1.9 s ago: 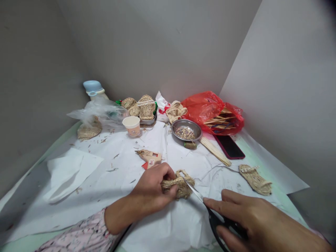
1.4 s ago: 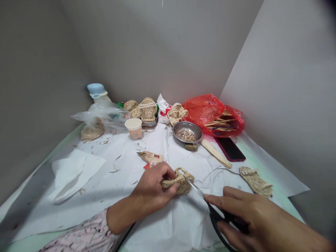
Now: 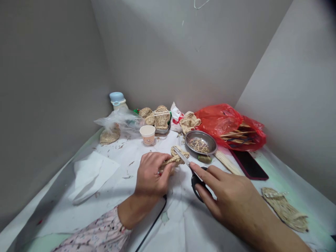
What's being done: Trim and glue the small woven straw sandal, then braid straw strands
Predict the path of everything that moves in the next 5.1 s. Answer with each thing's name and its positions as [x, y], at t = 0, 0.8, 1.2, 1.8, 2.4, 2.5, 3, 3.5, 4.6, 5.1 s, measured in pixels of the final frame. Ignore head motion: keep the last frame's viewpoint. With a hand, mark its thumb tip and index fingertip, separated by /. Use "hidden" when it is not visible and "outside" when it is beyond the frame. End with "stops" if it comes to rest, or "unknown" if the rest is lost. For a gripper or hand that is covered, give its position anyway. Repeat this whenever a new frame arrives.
small woven straw sandal: [174, 158] [175, 163] [177, 164] [178, 167] [178, 164] [177, 163] [192, 169] [189, 170] [187, 172] [187, 173]
black-handled scissors: [192, 171] [194, 170] [199, 151] [206, 146] [201, 165] [201, 167] [213, 172] [208, 175] [204, 173] [205, 174]
left hand: [171, 162]/[172, 160] [171, 160]/[170, 159] [176, 159]/[171, 159] [177, 158]/[174, 157] [177, 166]/[177, 166] [178, 165]/[178, 165] [191, 170]/[192, 169] [189, 170]/[189, 170] [187, 172]/[187, 171] [186, 172]/[187, 172]
right hand: [200, 185]/[191, 165] [204, 182]/[195, 161] [196, 160]/[198, 147] [201, 154]/[202, 143] [208, 178]/[197, 158] [209, 181]/[199, 158] [214, 174]/[205, 158] [207, 175]/[196, 162] [204, 176]/[193, 163] [205, 177]/[193, 165]

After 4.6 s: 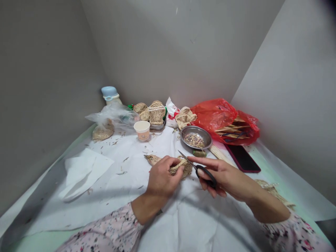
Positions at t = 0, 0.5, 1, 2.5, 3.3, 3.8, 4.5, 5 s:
black-handled scissors: [197, 168] [198, 168] [198, 169] [197, 169] [198, 169] [198, 170] [199, 171] [207, 167]
right hand: [197, 170]/[187, 158] [198, 172]/[187, 160] [198, 173]/[187, 160] [198, 173]/[187, 159] [199, 173]/[187, 161] [198, 173]/[188, 160] [198, 174]/[188, 161] [207, 167]/[196, 153]

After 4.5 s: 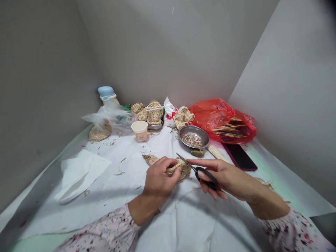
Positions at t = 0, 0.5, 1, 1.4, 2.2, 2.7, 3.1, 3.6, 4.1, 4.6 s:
small woven straw sandal: [179, 169] [180, 166] [180, 168] [180, 168] [181, 170] [180, 172] [179, 174] [180, 176] [180, 181] [178, 180]
black-handled scissors: [197, 170] [205, 166] [202, 170] [202, 171] [205, 164] [200, 162] [198, 162] [203, 165] [207, 166] [209, 167]
left hand: [177, 168]/[178, 168] [177, 166]/[178, 166] [178, 169]/[179, 168] [178, 169]/[179, 169] [180, 160]/[173, 158] [182, 163]/[174, 161] [182, 163]/[173, 160] [180, 167]/[175, 160] [183, 169]/[178, 162] [179, 167]/[175, 161]
right hand: [196, 174]/[186, 161] [205, 166]/[194, 153] [201, 174]/[190, 162] [201, 175]/[190, 162] [212, 173]/[202, 153] [209, 172]/[199, 156] [207, 174]/[198, 158] [215, 171]/[203, 160] [220, 171]/[206, 162] [221, 172]/[208, 164]

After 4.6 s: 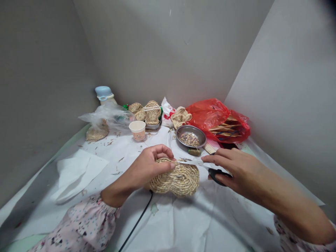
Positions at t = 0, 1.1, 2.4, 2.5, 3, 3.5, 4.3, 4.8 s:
left hand: [176, 166]/[172, 160] [175, 165]/[169, 159] [174, 165]/[168, 157] stops
right hand: [217, 171]/[204, 163] [219, 168]/[205, 162] [211, 177]/[200, 164] [211, 177]/[200, 164] [212, 175]/[200, 163] [210, 178]/[200, 165] [211, 174]/[200, 164] [211, 179]/[200, 164]

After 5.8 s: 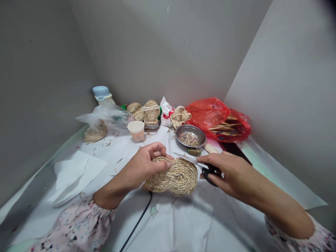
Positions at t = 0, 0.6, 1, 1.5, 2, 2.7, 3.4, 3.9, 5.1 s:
right hand: [210, 175]/[197, 163] [211, 170]/[200, 158] [213, 166]/[201, 158] [211, 168]/[201, 162] [212, 168]/[201, 163] [210, 171]/[199, 160] stops

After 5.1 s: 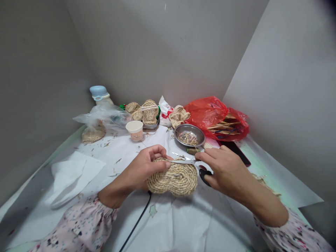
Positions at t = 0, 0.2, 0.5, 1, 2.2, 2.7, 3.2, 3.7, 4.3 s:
small woven straw sandal: [172, 178] [172, 179] [174, 178] [173, 179] [173, 178] [172, 173] [181, 188] [172, 172] [169, 173]
black-handled scissors: [197, 163] [197, 163] [196, 163] [197, 163] [197, 162] [206, 151] [192, 165] [226, 141] [199, 158]
left hand: [172, 165]/[165, 159] [172, 165]/[164, 159] [173, 166]/[165, 160] [173, 166]/[164, 160] [174, 165]/[164, 161] [171, 163]/[162, 159] [183, 179]/[177, 170] [168, 165]/[160, 161] [166, 165]/[157, 162]
right hand: [207, 169]/[198, 163] [208, 168]/[199, 164] [207, 170]/[197, 162] [208, 170]/[197, 163] [210, 167]/[198, 164] [209, 161]/[204, 149] [192, 169]/[185, 157] [211, 144]/[216, 137] [187, 163]/[189, 155]

